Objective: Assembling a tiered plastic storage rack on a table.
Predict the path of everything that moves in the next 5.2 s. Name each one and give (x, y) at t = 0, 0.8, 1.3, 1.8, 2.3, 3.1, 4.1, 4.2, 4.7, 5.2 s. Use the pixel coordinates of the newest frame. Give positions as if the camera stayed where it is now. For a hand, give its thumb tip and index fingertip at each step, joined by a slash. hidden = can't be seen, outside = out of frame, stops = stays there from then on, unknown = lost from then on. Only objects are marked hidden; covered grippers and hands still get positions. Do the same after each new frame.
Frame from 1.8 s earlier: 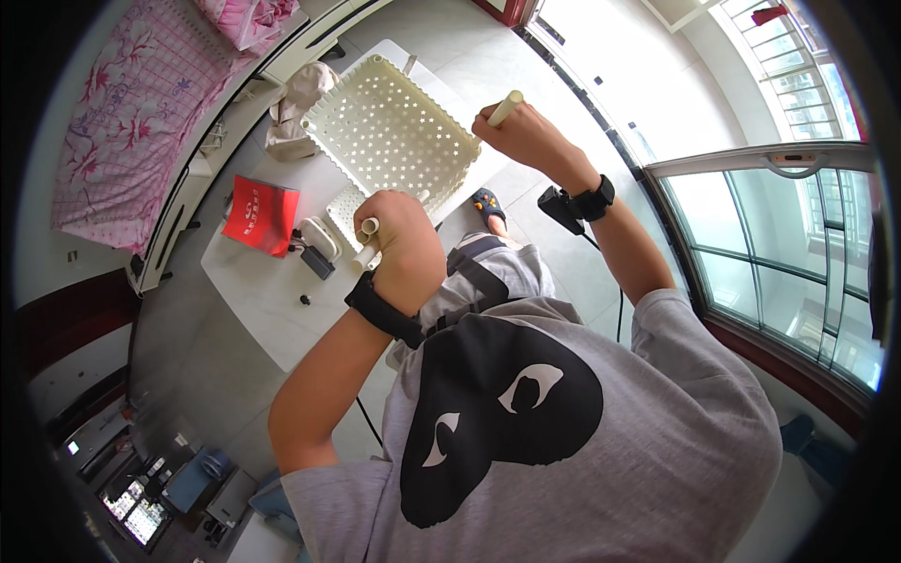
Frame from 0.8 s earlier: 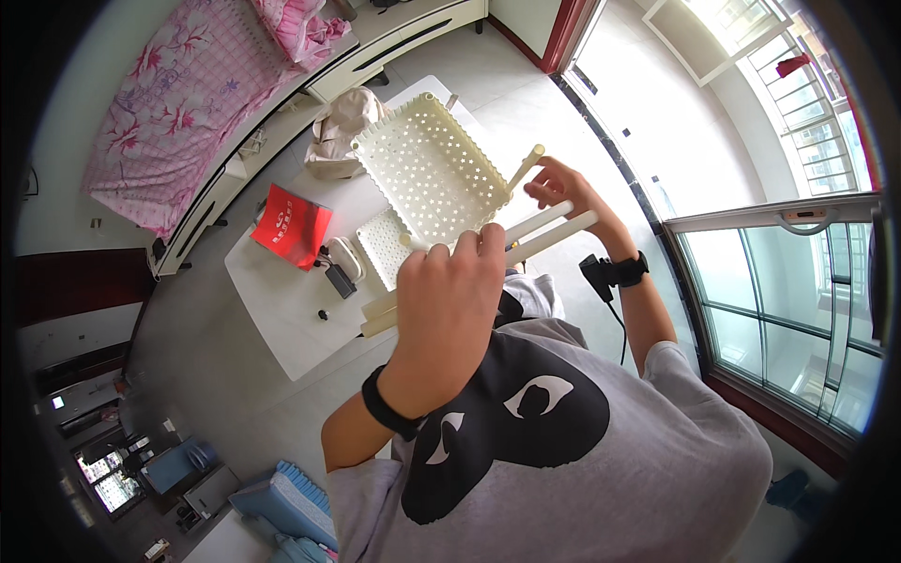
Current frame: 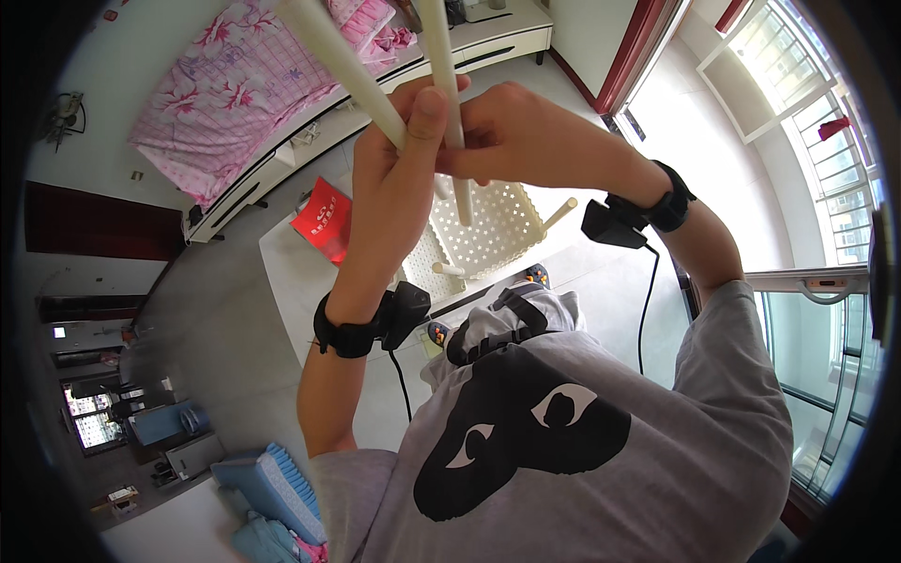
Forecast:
cream plastic rod: (443, 77) (511, 92) (507, 90) (477, 82) (477, 92) stops
cream plastic rod: (369, 96) (387, 169) (387, 165) (388, 135) (384, 137) (387, 133) (387, 133) (387, 133) (387, 133) hidden
cream perforated basket tray: (427, 270) (427, 270) (427, 270) (427, 270) (427, 270) (434, 270) (401, 267) (395, 266) (351, 202) (436, 144)
left hand: (429, 81)/(469, 96) (400, 164)/(397, 168) (398, 164)/(395, 166) (395, 148)/(393, 155) (402, 154)/(402, 161) (435, 318)/(433, 317) (410, 298)/(406, 303) (400, 296)/(403, 307) (401, 314)/(374, 313) (447, 282)/(427, 253)
right hand: (439, 168)/(462, 163) (484, 109)/(491, 109) (482, 109)/(487, 111) (471, 112)/(470, 107) (471, 124)/(476, 117) (558, 358)/(555, 355) (590, 369)/(587, 368) (601, 338)/(598, 337) (595, 151)/(578, 145) (546, 174)/(535, 149)

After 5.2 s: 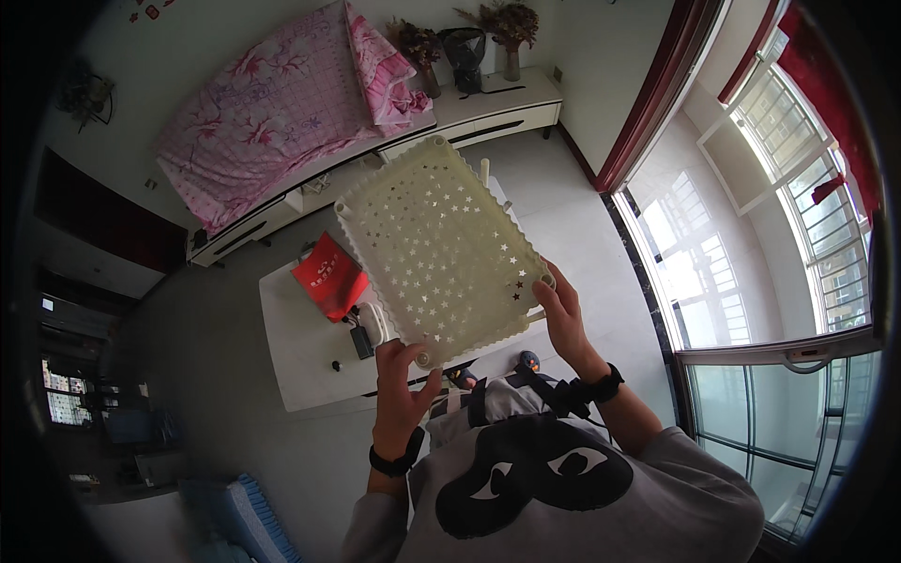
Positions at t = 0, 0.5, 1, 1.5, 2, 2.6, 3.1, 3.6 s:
cream perforated basket tray: (441, 251) (463, 238) (464, 242) (455, 254) (461, 256) (477, 256) (501, 259) (493, 254)
left hand: (440, 371)/(424, 346) (441, 356)/(433, 329) (426, 357)/(400, 319) (413, 365)/(367, 323) (385, 336)/(371, 302) (361, 325)/(392, 304) (373, 323)/(410, 326) (372, 325)/(407, 327)
right hand: (536, 283)/(529, 256) (559, 291)/(551, 267) (543, 308)/(560, 272) (528, 330)/(547, 294) (525, 325)/(542, 295) (547, 298)/(529, 279) (557, 290)/(534, 268) (554, 286)/(529, 264)

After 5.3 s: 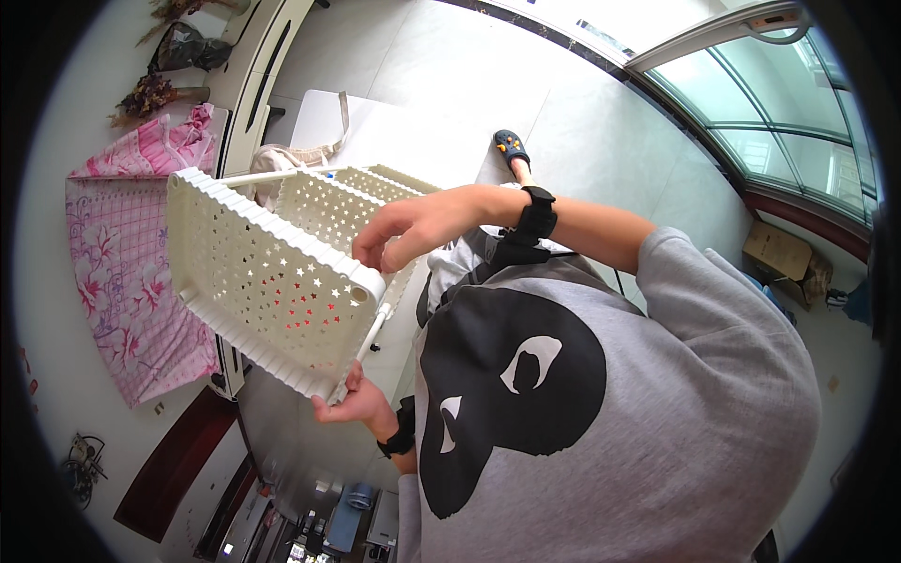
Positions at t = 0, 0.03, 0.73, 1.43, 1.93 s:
right hand: (396, 270)/(373, 279) (396, 273)/(380, 281) (386, 278)/(362, 283) (348, 291)/(379, 266) (335, 255)/(361, 251)

